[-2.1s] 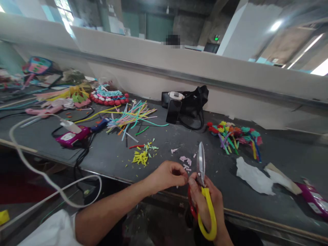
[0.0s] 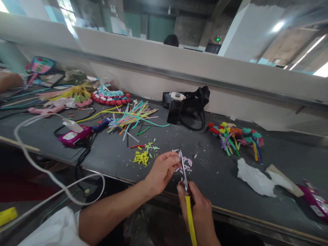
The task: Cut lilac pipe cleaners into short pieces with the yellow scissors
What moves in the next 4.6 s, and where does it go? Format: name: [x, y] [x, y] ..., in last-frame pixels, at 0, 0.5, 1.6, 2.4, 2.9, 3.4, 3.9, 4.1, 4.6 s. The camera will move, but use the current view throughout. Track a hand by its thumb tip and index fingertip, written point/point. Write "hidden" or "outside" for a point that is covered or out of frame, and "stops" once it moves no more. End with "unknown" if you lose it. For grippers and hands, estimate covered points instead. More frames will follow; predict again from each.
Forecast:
yellow and red scissors: [187, 192] [187, 190] [189, 191] [201, 190] [205, 189] [205, 189] [189, 191] stops
short lilac pipe cleaner piece: [180, 154] [181, 153] [181, 156] [184, 172] [188, 176] [191, 181] [181, 155] stops
left hand: [181, 160]/[180, 161] [182, 160]/[180, 160] [182, 161]/[181, 162] [181, 169]/[181, 170] [188, 181]/[188, 183] [191, 183]/[189, 184] [182, 161]/[181, 161] stops
right hand: [180, 188]/[179, 190] [180, 187]/[180, 189] [181, 188]/[181, 192] [190, 184]/[189, 183] [195, 179]/[193, 180] [195, 180]/[191, 181] [185, 187]/[186, 185] stops

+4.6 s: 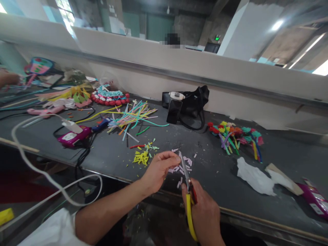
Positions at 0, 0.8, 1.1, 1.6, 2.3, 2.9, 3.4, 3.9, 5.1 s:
yellow and red scissors: [188, 191] [201, 187] [207, 187] [207, 187] hidden hidden [188, 191] stops
short lilac pipe cleaner piece: [180, 154] [172, 149] hidden hidden [168, 147] stops
short lilac pipe cleaner piece: hidden hidden hidden [183, 157] [192, 173] [192, 172] [179, 153] stops
left hand: [181, 160]/[180, 163] [171, 150]/[171, 152] [176, 153]/[178, 154] [180, 159]/[180, 162] [186, 177]/[187, 178] [188, 176]/[188, 176] [179, 158]/[178, 158] stops
right hand: [186, 187]/[187, 182] [192, 182]/[191, 185] [197, 183]/[196, 184] [198, 182]/[197, 183] unknown

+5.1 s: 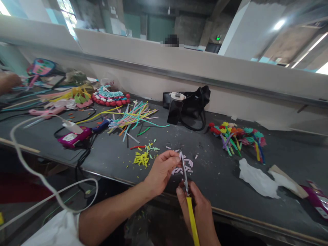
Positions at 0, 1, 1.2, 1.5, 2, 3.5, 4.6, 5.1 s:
yellow and red scissors: [188, 193] [195, 192] [206, 190] [206, 189] [207, 190] [187, 192] [206, 189] [207, 191]
short lilac pipe cleaner piece: [180, 155] [183, 161] [189, 178] [191, 179] [192, 180] [180, 154] hidden [192, 182]
left hand: [181, 159]/[178, 160] [184, 165]/[182, 165] [187, 177]/[187, 178] [189, 183]/[189, 185] [192, 183]/[191, 185] [182, 159]/[179, 162] [191, 185]/[187, 188] [190, 182]/[190, 186]
right hand: [179, 190]/[179, 187] [185, 186]/[184, 186] [196, 181]/[192, 182] [194, 181]/[192, 186] [196, 182]/[193, 185] [184, 189]/[184, 186] [193, 183]/[192, 186] [195, 183]/[194, 188]

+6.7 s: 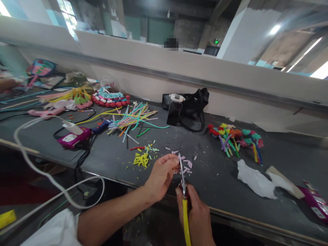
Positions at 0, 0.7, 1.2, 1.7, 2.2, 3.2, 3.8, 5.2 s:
yellow and red scissors: [184, 195] [184, 195] [190, 192] [207, 186] [205, 185] [205, 169] [204, 172] [185, 188]
short lilac pipe cleaner piece: hidden hidden hidden hidden [184, 158] [189, 167] [188, 171] [174, 151]
left hand: [180, 160]/[179, 162] [179, 160]/[179, 161] [177, 155]/[176, 158] [171, 149]/[174, 149] [182, 158]/[180, 160] [187, 172]/[187, 174] [189, 177]/[187, 176] [175, 157]/[174, 155]
right hand: [178, 192]/[178, 190] [179, 191]/[178, 192] [181, 188]/[183, 185] [200, 187]/[203, 177] [196, 185]/[198, 175] [191, 168]/[198, 160] [192, 170]/[195, 163] [182, 185]/[183, 177]

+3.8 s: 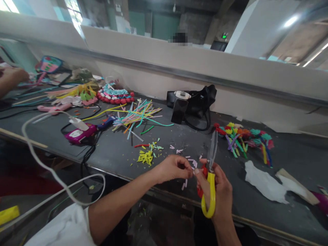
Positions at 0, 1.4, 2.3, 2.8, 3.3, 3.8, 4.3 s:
yellow and red scissors: [211, 172] [190, 187] [191, 188] [198, 186] [210, 184] [215, 185] [208, 186]
short lilac pipe cleaner piece: [194, 171] [180, 149] [181, 150] [183, 154] [189, 167] [195, 180] [190, 165]
left hand: [195, 176]/[192, 175] [181, 156]/[179, 153] [182, 156]/[180, 154] [184, 160]/[182, 160] [190, 182]/[189, 183] [195, 179]/[194, 181] [191, 169]/[189, 167]
right hand: [198, 170]/[201, 162] [187, 184]/[188, 176] [187, 185]/[188, 176] [191, 183]/[191, 177] [197, 180]/[202, 173] [202, 179]/[207, 171] [199, 181]/[201, 174]

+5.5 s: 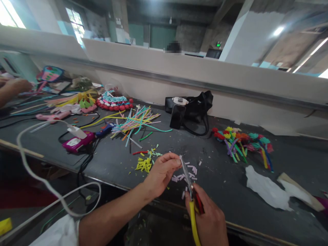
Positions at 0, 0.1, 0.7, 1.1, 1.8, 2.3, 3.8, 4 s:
yellow and red scissors: [192, 198] [192, 198] [192, 199] [190, 198] [195, 198] [215, 195] [193, 199] [191, 199]
left hand: [181, 164]/[180, 162] [181, 164]/[180, 162] [181, 164]/[180, 162] [181, 163]/[180, 162] [181, 163]/[179, 162] [191, 189]/[194, 192] [182, 164]/[182, 162] [182, 164]/[181, 162]
right hand: [191, 196]/[191, 186] [191, 196]/[191, 186] [190, 195]/[189, 186] [189, 196]/[189, 186] [190, 194]/[190, 189] [199, 188]/[204, 181] [189, 195]/[190, 186] [187, 195]/[188, 187]

